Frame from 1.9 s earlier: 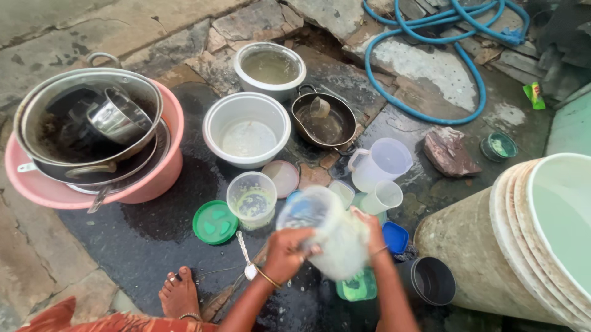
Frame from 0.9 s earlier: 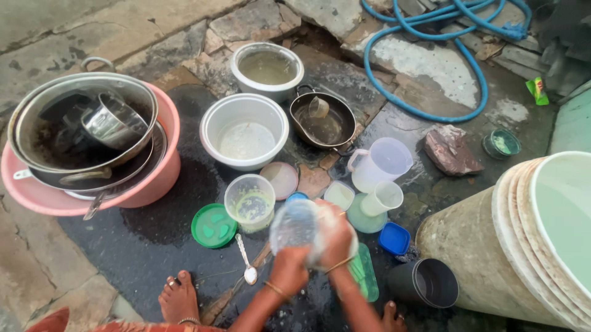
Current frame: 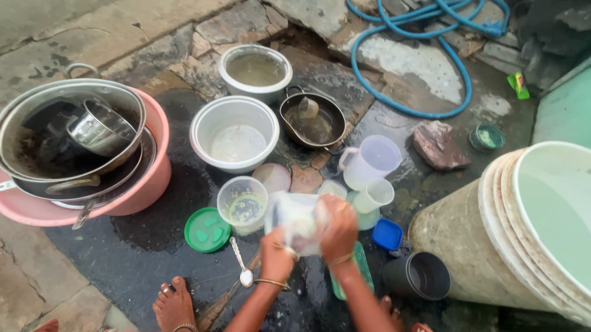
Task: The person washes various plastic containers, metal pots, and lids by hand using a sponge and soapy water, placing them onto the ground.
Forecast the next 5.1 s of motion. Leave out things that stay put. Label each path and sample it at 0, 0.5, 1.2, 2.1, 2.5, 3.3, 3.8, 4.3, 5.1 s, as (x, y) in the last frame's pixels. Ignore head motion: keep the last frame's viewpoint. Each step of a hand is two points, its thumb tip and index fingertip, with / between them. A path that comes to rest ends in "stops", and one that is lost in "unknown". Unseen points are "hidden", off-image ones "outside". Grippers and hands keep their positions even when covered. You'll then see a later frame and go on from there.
clear plastic container: (300, 223) (316, 252) (321, 234) (296, 225) (294, 222) (316, 253) (311, 248) (287, 229) (192, 176)
pale green soapy sponge: (322, 214) (342, 227) (313, 222) (344, 215) (340, 217) (338, 219) (339, 222) (340, 225) (346, 253)
left hand: (291, 249)/(298, 233) (275, 256)/(284, 241) (294, 256)/(304, 249) (268, 247)/(267, 232) (263, 239)/(266, 231) (304, 279)/(314, 278) (308, 274)/(317, 268) (291, 251)/(300, 245) (268, 224)/(276, 202)
right hand: (306, 217)/(319, 197) (345, 221)/(319, 201) (309, 221)/(311, 203) (343, 204)/(352, 177) (337, 223)/(333, 200) (329, 224)/(321, 213) (330, 229)/(322, 226) (333, 223)/(334, 210) (344, 263)/(347, 247)

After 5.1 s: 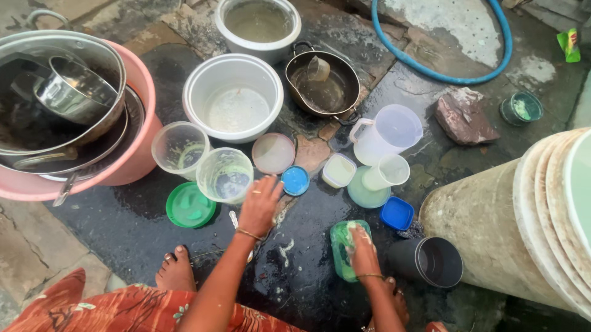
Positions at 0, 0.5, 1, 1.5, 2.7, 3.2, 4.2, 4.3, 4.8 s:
pale green soapy sponge: (352, 234) (360, 236) (359, 239) (358, 203) (289, 220) (353, 197) (341, 197) (363, 194) (305, 228)
round translucent pink lid: (273, 153) (269, 155) (289, 186) (304, 196) (312, 208) (314, 200) (307, 219) (326, 227) (333, 212)
small round blue lid: (295, 181) (295, 181) (320, 195) (313, 205) stops
left hand: (269, 203)/(277, 181) (272, 189)/(272, 179) (295, 205)/(297, 201) (274, 182)/(291, 175) (274, 195)/(296, 194) (310, 211)/(315, 197) (329, 244)/(339, 214) (330, 255)/(348, 227) (290, 203)/(306, 195)
right hand: (348, 244)/(353, 228) (364, 251)/(358, 236) (359, 255)/(352, 243) (367, 199)/(358, 193) (296, 233)/(297, 209) (360, 196)/(355, 178) (339, 201)/(336, 194) (353, 194)/(349, 188) (302, 220)/(310, 188)

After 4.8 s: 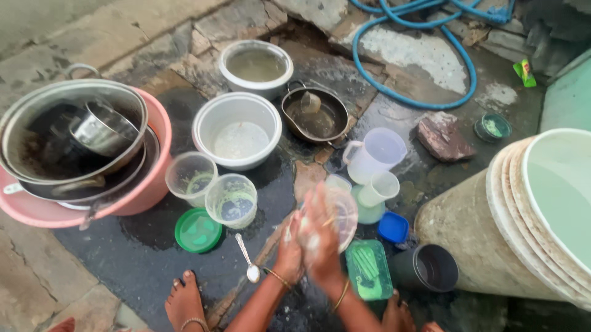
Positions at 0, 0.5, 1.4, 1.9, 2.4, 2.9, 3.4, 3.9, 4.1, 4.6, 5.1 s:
pale green soapy sponge: (309, 231) (306, 226) (328, 215) (323, 206) (326, 204) (325, 213) (312, 236) (305, 247) (303, 247) (317, 239) (293, 251)
round translucent pink lid: (332, 219) (334, 222) (313, 218) (311, 228) (304, 214) (297, 210) (291, 213) (299, 218) (313, 212) (292, 219) (296, 226)
left hand: (294, 215)/(307, 208) (293, 214)/(307, 210) (297, 208)/(298, 189) (300, 206)/(310, 194) (285, 204)/(294, 190) (278, 200)/(287, 188) (270, 197)/(281, 187) (286, 203)/(291, 190) (287, 205)/(286, 186) (278, 207)/(284, 192) (280, 208)/(290, 200)
right hand: (307, 224)/(312, 195) (314, 219)/(317, 195) (313, 221)/(323, 201) (324, 219)/(317, 202) (327, 225)/(323, 198) (327, 230)/(322, 207) (309, 246)/(298, 230) (306, 253)/(295, 238) (301, 256)/(293, 238) (318, 245)/(308, 229) (309, 270)/(286, 251)

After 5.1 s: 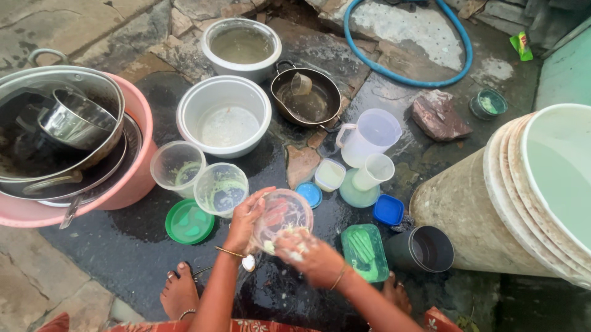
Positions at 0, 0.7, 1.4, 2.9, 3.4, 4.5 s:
pale green soapy sponge: (283, 243) (335, 230) (369, 194) (377, 206) (334, 245) (352, 242)
round translucent pink lid: (283, 220) (260, 228) (250, 231) stops
round translucent light blue lid: (359, 190) (359, 190) (359, 190) (364, 179) (305, 224) (315, 222)
small translucent plastic cup: (374, 172) (374, 172) (364, 176) (262, 158) stops
left hand: (267, 200)/(277, 191) (261, 229)/(237, 214) (287, 242)/(288, 229) (300, 250)/(302, 241) (297, 225)/(299, 218) (311, 235)/(329, 222)
right hand: (300, 261)/(275, 244) (326, 226)/(330, 229) (365, 193)/(364, 188) (380, 189)/(378, 185) (329, 241)/(328, 238) (356, 239)/(351, 232)

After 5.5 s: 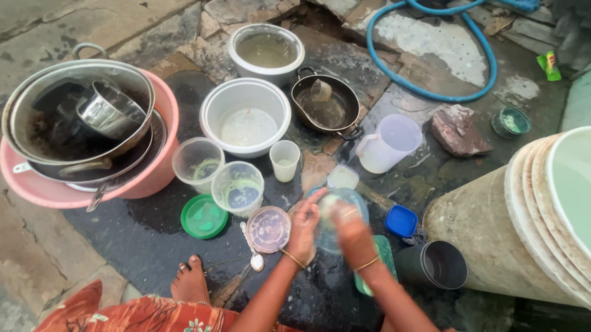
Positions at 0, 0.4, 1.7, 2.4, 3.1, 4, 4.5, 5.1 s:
pale green soapy sponge: (330, 207) (343, 205) (302, 223) (312, 232) (321, 216) (327, 198) (307, 227) (320, 228)
round translucent light blue lid: (340, 219) (338, 231) (317, 204) (322, 202) (299, 223) (313, 220) (309, 210) (310, 217)
left hand: (310, 202)/(317, 188) (321, 209)/(329, 196) (288, 194)/(296, 178) (311, 203)/(308, 182) (292, 203)/(303, 193) (295, 201)/(305, 191) (282, 197)/(289, 183) (299, 201)/(307, 189)
right hand: (335, 230)/(327, 216) (347, 221)/(340, 207) (309, 245)/(302, 226) (306, 244)/(310, 224) (326, 245)/(312, 231) (305, 239)/(311, 201) (297, 248)/(292, 231) (309, 248)/(300, 237)

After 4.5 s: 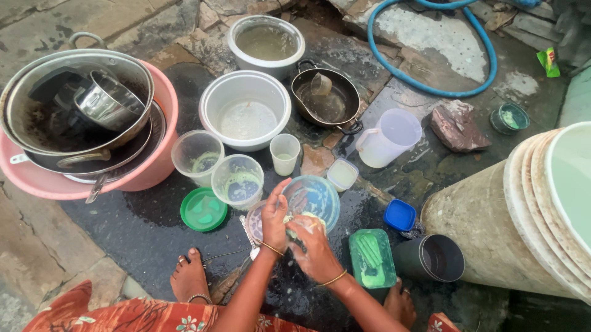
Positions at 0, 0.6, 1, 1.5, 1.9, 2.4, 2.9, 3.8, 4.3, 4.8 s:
pale green soapy sponge: (306, 223) (319, 225) (320, 222) (314, 206) (309, 217) (296, 227) (394, 206) (318, 227) (310, 222) (367, 207)
round translucent light blue lid: (308, 207) (309, 213) (307, 218) (315, 223) (312, 204) (309, 199) (348, 224) (335, 209) (317, 206) (344, 236)
left hand: (281, 193)/(288, 179) (298, 198)/(306, 185) (292, 198)/(295, 180) (301, 203)/(310, 190) (280, 191)/(289, 177) (280, 186)/(287, 174) (329, 218)/(329, 226) (298, 202)/(313, 198) (293, 204)/(305, 200) (346, 265)/(360, 257)
right hand: (296, 244)/(291, 227) (308, 244)/(299, 233) (314, 254)/(301, 238) (301, 250)/(307, 203) (291, 245)/(300, 211) (305, 241)/(307, 221) (408, 192)/(389, 197) (314, 223)/(312, 199) (313, 224)/(313, 205) (354, 214)/(349, 208)

